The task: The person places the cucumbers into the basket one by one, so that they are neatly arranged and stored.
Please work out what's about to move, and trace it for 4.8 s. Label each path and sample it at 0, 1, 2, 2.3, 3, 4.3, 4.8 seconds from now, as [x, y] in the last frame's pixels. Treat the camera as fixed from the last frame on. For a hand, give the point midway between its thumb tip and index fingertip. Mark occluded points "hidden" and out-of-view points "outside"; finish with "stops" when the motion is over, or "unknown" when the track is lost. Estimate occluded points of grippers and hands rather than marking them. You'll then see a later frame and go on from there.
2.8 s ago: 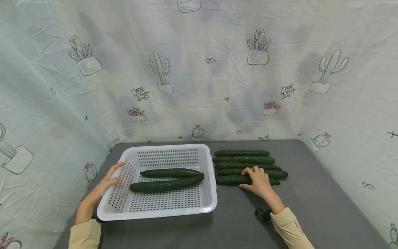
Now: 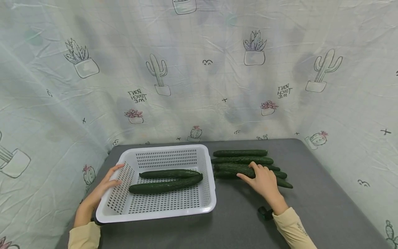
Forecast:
dark green cucumber: [254, 173] [254, 168] [222, 173] [204, 178] [175, 189] [170, 196] [172, 197]
right hand: [242, 174] [238, 170] [203, 175] [189, 182] [162, 192] [158, 196] [161, 200]

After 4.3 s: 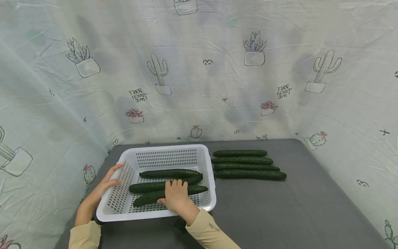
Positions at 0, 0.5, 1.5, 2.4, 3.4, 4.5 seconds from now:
right hand: [159, 195] [161, 199] [162, 201] [162, 189] [180, 187] [214, 174]

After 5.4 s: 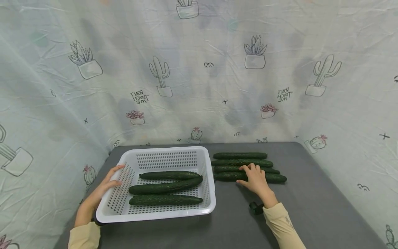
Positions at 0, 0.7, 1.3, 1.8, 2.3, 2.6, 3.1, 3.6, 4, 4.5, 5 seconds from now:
long thick dark green cucumber: [250, 177] [250, 177] [250, 175] [251, 175] [253, 176] [252, 172] [256, 171] [253, 170] [244, 173] [229, 171] [206, 167]
right hand: [235, 177] [238, 179] [238, 178] [238, 175] [237, 177] [236, 175] [239, 172] [234, 171] [225, 174] [210, 172] [190, 169]

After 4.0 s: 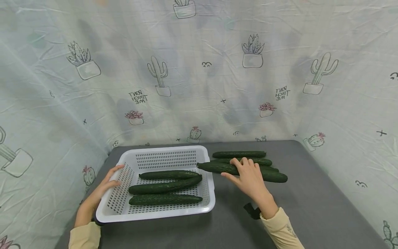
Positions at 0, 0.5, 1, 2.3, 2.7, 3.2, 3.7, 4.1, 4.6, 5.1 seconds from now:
long thick dark green cucumber: [243, 171] [228, 169] [205, 165] [171, 167] stops
right hand: [224, 172] [209, 170] [190, 168] [153, 166] [149, 166] [149, 164] [152, 166] [154, 167] [156, 168] [155, 164]

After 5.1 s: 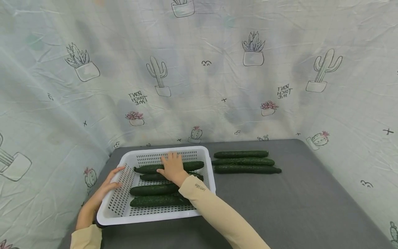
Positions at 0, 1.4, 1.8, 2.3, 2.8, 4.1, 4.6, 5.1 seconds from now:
right hand: [156, 165] [171, 154] [182, 153] [196, 153] [208, 158] [232, 170] stops

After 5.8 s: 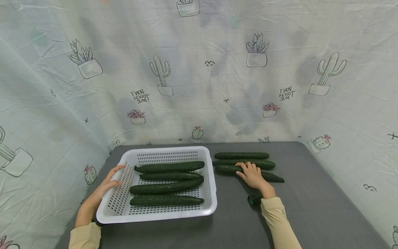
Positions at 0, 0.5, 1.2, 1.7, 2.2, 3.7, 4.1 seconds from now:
tapered dark green cucumber: [249, 172] [253, 172] [258, 166] [258, 165] [253, 158] [198, 159] [183, 161]
right hand: [234, 170] [234, 171] [239, 164] [238, 163] [231, 156] [176, 160] [162, 162]

